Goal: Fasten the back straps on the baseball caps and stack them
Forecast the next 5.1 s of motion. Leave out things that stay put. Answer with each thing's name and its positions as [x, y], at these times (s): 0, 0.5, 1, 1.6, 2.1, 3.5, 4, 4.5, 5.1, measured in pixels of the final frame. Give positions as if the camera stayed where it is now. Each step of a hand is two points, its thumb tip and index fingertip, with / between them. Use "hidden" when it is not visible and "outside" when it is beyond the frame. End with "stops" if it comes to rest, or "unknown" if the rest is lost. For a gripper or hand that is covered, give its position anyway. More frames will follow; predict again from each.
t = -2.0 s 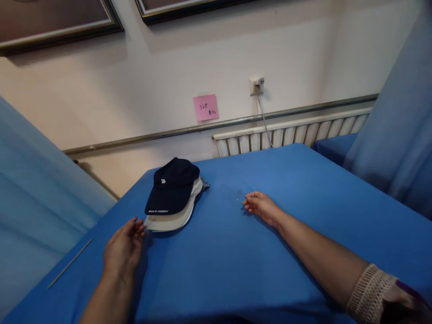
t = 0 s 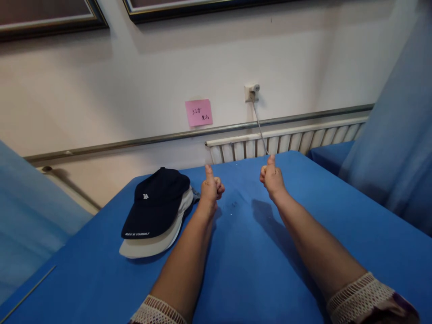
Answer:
navy baseball cap: [157, 202] [157, 202] [157, 202] [157, 202] [154, 193] [240, 209] [242, 209] [233, 199] [233, 200]
left hand: [207, 165]/[215, 189] [208, 165]/[215, 189] [219, 179]/[220, 195] [167, 240]/[165, 241] [155, 215]/[153, 225] [211, 198]/[208, 193] [225, 214]/[223, 214] [211, 205]/[212, 200] [244, 245]/[250, 237]
right hand: [272, 156]/[265, 177] [269, 157]/[260, 179] [250, 170]/[251, 189] [243, 228]/[245, 232] [248, 218]/[251, 222] [260, 198]/[261, 197] [259, 204]/[265, 208] [257, 199]/[258, 206] [251, 235]/[256, 230]

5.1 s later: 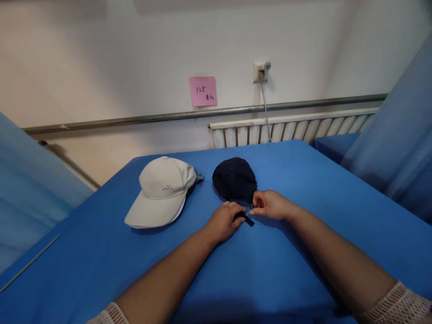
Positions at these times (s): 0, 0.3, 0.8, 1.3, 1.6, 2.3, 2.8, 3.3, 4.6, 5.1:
left hand: [244, 221]/[250, 214] [243, 216]/[247, 215] [239, 203]/[239, 203] [239, 204]/[239, 205] [237, 203]/[237, 204] [239, 204]/[239, 204] [241, 205]/[241, 205] [239, 206]/[240, 202] [219, 194]/[221, 190] [243, 209]/[243, 204]
right hand: [251, 213]/[255, 208] [252, 207]/[255, 208] [251, 193]/[252, 195] [249, 195]/[250, 197] [249, 195]/[249, 197] [248, 196]/[249, 198] [245, 201]/[246, 202] [245, 200]/[248, 201] [249, 195]/[252, 196] [242, 201]/[247, 203]

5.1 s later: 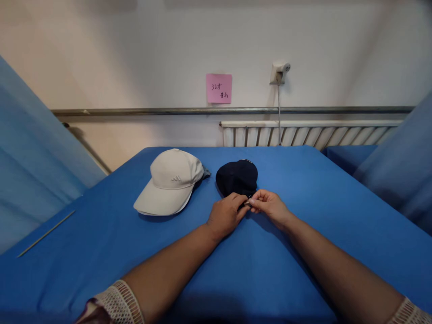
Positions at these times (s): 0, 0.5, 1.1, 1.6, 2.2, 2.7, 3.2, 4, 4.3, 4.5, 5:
left hand: [248, 208]/[248, 203] [241, 199]/[241, 193] [245, 200]/[243, 195] [244, 201]/[243, 197] [236, 191]/[231, 190] [231, 181]/[227, 186] [247, 204]/[245, 195] [246, 204]/[245, 197] stops
right hand: [249, 200]/[253, 202] [253, 192]/[254, 196] [255, 193]/[257, 192] [249, 202]/[247, 195] [251, 197]/[250, 196] [248, 200]/[246, 200] [250, 197]/[250, 197] [251, 193]/[257, 197] [252, 192]/[256, 198] [253, 192]/[256, 197] [251, 195]/[254, 202]

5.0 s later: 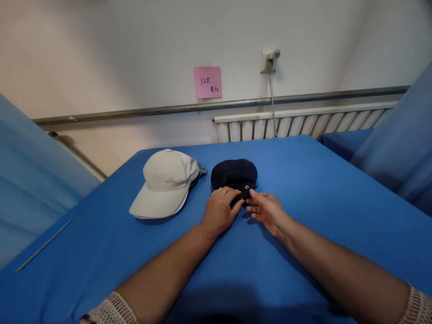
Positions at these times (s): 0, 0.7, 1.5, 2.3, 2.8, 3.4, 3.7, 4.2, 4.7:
left hand: [242, 200]/[242, 195] [238, 194]/[240, 194] [235, 193]/[233, 177] [236, 192]/[235, 184] [241, 197]/[241, 188] [239, 194]/[238, 189] [237, 194]/[238, 188] [242, 197]/[240, 191] [239, 194]/[236, 189]
right hand: [247, 191]/[250, 197] [244, 196]/[247, 198] [248, 191]/[252, 198] [247, 191]/[252, 198] [245, 194]/[249, 199] [243, 199]/[242, 198] [242, 200]/[241, 196] [242, 197]/[246, 199] [242, 197]/[242, 195]

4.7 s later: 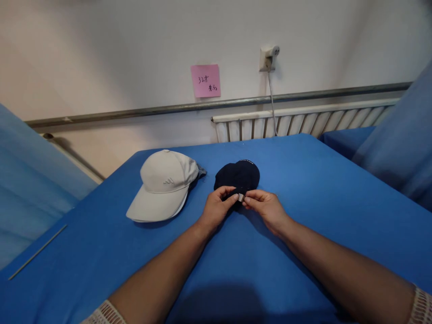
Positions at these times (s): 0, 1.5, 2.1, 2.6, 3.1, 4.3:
left hand: [239, 196]/[237, 190] [245, 206]/[244, 199] [245, 204]/[244, 198] [240, 202]/[239, 194] stops
right hand: [243, 198]/[243, 196] [253, 186]/[255, 189] [250, 193]/[257, 195] [252, 190]/[252, 193] [246, 198]/[246, 196] [243, 197]/[248, 197]

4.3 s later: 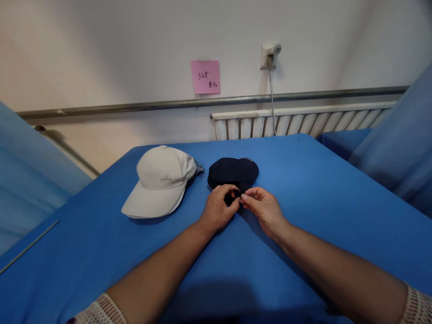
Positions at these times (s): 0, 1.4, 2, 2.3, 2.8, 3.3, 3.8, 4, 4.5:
left hand: [238, 199]/[239, 191] [232, 192]/[233, 187] [234, 193]/[237, 188] [239, 195]/[241, 190] [241, 194]/[240, 200] [238, 194]/[234, 204] [237, 195]/[236, 202] [236, 197]/[236, 203] [235, 192]/[235, 198]
right hand: [241, 195]/[246, 195] [247, 191]/[252, 194] [250, 188]/[253, 188] [247, 189]/[251, 190] [246, 189]/[250, 190] [243, 194]/[246, 194] stops

